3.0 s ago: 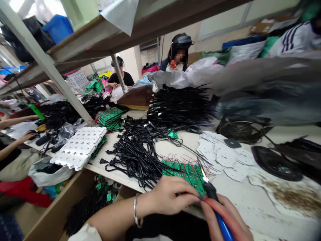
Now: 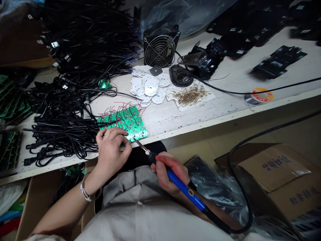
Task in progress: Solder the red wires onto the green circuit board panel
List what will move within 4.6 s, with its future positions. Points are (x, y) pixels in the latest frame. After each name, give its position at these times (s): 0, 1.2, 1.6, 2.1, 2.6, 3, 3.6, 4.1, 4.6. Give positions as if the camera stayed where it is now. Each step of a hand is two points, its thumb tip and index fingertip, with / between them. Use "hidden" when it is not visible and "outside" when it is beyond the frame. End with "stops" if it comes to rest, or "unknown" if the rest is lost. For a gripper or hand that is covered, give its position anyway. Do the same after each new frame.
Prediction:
blue soldering iron: (175, 179) (174, 172) (174, 170) (175, 172) (174, 173) (181, 156) (167, 143) stops
left hand: (127, 141)/(127, 146) (126, 140)/(127, 145) (126, 140)/(126, 144) (126, 140)/(126, 145) (126, 140)/(126, 145) (125, 141)/(126, 145) (125, 140)/(126, 144) (124, 140)/(126, 144) (119, 142)/(124, 144)
right hand: (157, 162)/(155, 159) (153, 155)/(151, 154) (153, 153)/(151, 154) (154, 154)/(152, 156) (155, 157)/(152, 156) (163, 140)/(167, 134) (156, 133)/(159, 127) (155, 133)/(157, 129) (155, 133)/(157, 129)

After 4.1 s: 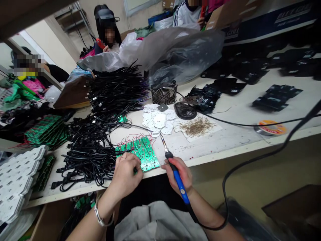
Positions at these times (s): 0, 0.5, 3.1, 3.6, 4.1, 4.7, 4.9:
blue soldering iron: (177, 177) (177, 176) hidden hidden (161, 186) (220, 224) (213, 217)

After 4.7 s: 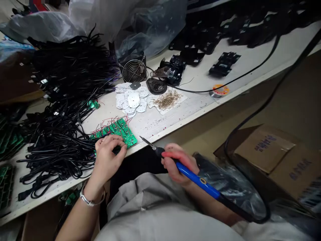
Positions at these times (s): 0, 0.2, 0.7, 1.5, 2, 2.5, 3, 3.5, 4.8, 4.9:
blue soldering iron: (184, 171) (179, 168) (173, 169) (168, 167) (167, 167) (175, 165) (174, 165) (176, 165) (171, 172) (171, 173)
right hand: (164, 155)/(162, 155) (161, 155)/(159, 158) (155, 155)/(153, 157) (151, 154)/(148, 156) (150, 154)/(147, 155) (158, 153)/(154, 154) (156, 154)/(153, 153) (158, 153)/(156, 153) (154, 159)/(151, 159) (153, 159)/(150, 160)

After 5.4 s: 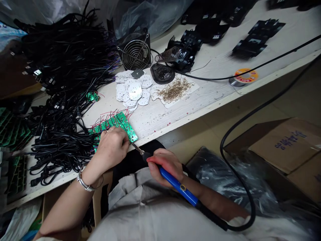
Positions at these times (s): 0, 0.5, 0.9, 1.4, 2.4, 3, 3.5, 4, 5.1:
blue soldering iron: (171, 179) (175, 179) (180, 176) (181, 166) (158, 143) (159, 143) (159, 144) (147, 141) (126, 140)
black power cord: hidden hidden hidden hidden (80, 80) (69, 118) (104, 120) (86, 132) (78, 145)
left hand: (125, 140)/(126, 146) (125, 140)/(126, 145) (125, 141)/(126, 145) (124, 142)/(128, 144) (77, 86)/(83, 86) (67, 126)/(75, 122) (112, 119)/(115, 117) (115, 132)/(118, 132) (102, 139)/(108, 143)
right hand: (151, 160)/(147, 162) (154, 161)/(150, 162) (160, 158)/(156, 158) (160, 148)/(158, 147) (151, 135)/(148, 132) (151, 135)/(148, 131) (151, 134)/(147, 131) (133, 129)/(127, 126) (113, 138)/(114, 136)

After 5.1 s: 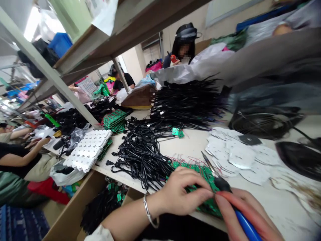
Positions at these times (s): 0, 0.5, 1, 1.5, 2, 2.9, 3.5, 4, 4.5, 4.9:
blue soldering iron: (240, 218) (243, 230) (241, 224) outside outside outside outside outside outside outside
black power cord: (170, 170) (178, 164) (178, 163) (175, 158) (176, 163) stops
left hand: (212, 192)/(207, 196) (210, 189)/(208, 192) (204, 186)/(204, 189) (207, 183)/(205, 187) (204, 183)/(203, 189) (205, 183)/(204, 188) (205, 183)/(204, 188) (206, 184)/(204, 189) (206, 183)/(205, 189) (207, 184)/(207, 188)
right hand: (214, 196)/(215, 194) (216, 194)/(211, 189) (215, 193)/(210, 190) (248, 210)/(241, 198) outside (261, 237)/(254, 231) outside outside outside/(272, 239) outside

